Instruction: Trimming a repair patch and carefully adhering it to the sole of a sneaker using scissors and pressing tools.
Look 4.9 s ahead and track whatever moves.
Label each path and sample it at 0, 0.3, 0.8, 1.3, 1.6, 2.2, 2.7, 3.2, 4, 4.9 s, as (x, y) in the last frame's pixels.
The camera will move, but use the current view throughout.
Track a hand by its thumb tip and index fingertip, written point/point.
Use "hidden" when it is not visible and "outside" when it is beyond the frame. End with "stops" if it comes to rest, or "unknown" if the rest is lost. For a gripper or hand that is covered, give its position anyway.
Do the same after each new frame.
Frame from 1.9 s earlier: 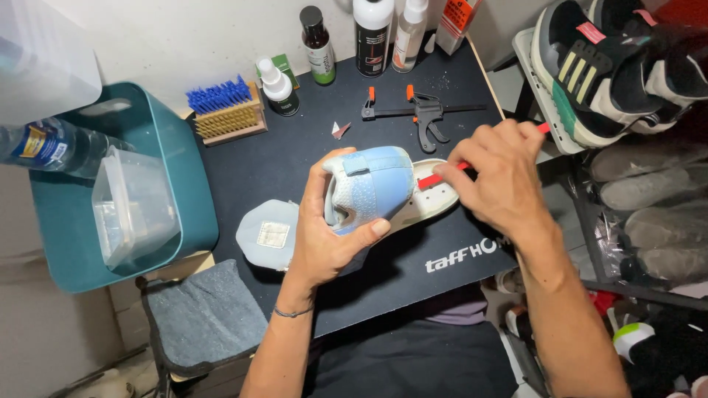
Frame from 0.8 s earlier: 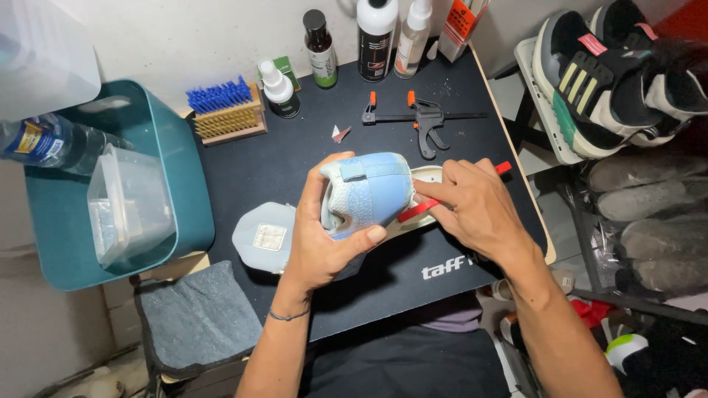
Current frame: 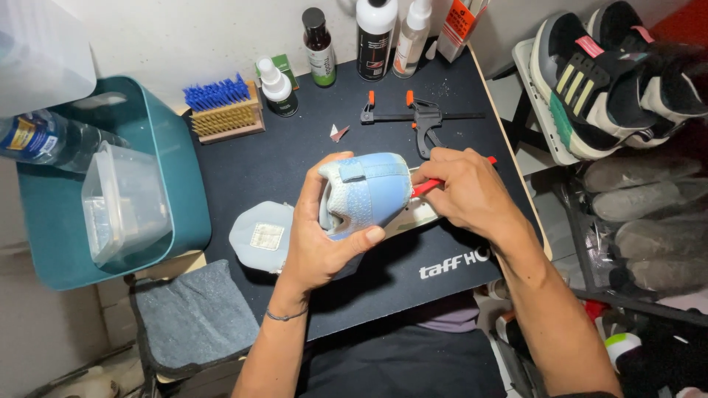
light blue sneaker with loose white sole: (368, 200) (370, 202) (371, 204) (371, 203) (370, 204) (373, 203) (360, 221) (339, 239) (353, 230) (353, 230)
red-handled wire brush: (445, 180) (441, 192) (461, 173) (449, 183) (446, 189) (473, 162) (463, 108) (206, 67) (133, 95) (292, 97)
left hand: (386, 234)/(347, 155) (385, 235)/(346, 156) (386, 235)/(346, 157) (388, 236)/(350, 157) (386, 238)/(347, 157) (388, 237)/(348, 155) (404, 250)/(372, 166) (362, 281)/(340, 250) (206, 300)/(204, 290) (313, 279)/(311, 257)
right hand: (418, 185)/(414, 190) (415, 188)/(413, 189) (446, 173)/(435, 177) (426, 188)/(423, 190) (426, 189)/(428, 194) (452, 164)/(443, 169) (416, 114)/(422, 124) (201, 101)/(192, 111) (71, 121)/(109, 125) (254, 116)/(255, 127)

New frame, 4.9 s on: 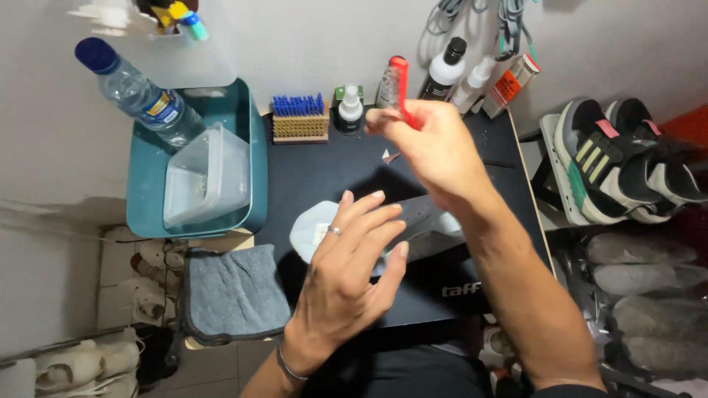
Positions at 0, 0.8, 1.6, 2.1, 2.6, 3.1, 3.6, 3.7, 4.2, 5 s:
light blue sneaker with loose white sole: (418, 226) (434, 216) (424, 207) stops
red-handled wire brush: (405, 111) (506, 212) (506, 202) (521, 194) (502, 199) (514, 198) (496, 216) (480, 217) (523, 215) (493, 221)
left hand: (401, 244)/(404, 226) (454, 237)/(442, 178) (435, 231)/(409, 175) (433, 230)/(408, 175) (437, 232)/(411, 175) stops
right hand: (372, 119)/(371, 127) (496, 213)/(488, 200) (469, 211)/(470, 209) (488, 200)/(490, 201) (470, 204)/(469, 206) (476, 201)/(479, 203) (470, 212)/(469, 221) (457, 222)/(460, 229) (487, 205)/(491, 211) (466, 229)/(469, 234)

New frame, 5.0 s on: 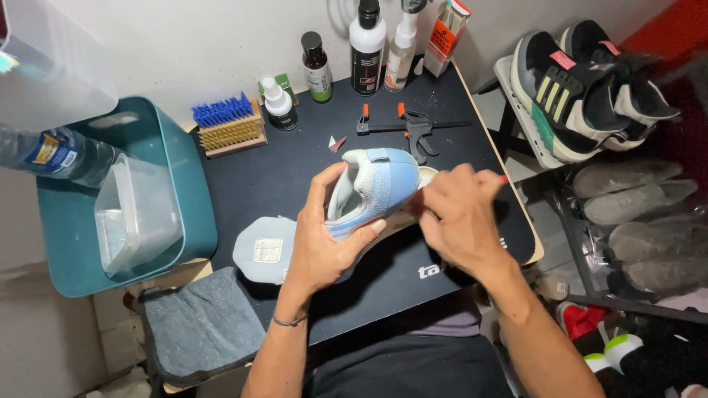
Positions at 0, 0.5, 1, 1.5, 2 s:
red-handled wire brush: (451, 192) (466, 185) (455, 173) (451, 176) (481, 157)
right hand: (426, 206)/(429, 212) (428, 187)/(432, 191) (422, 186)/(425, 190) (430, 188)/(429, 195) (444, 169)/(450, 176)

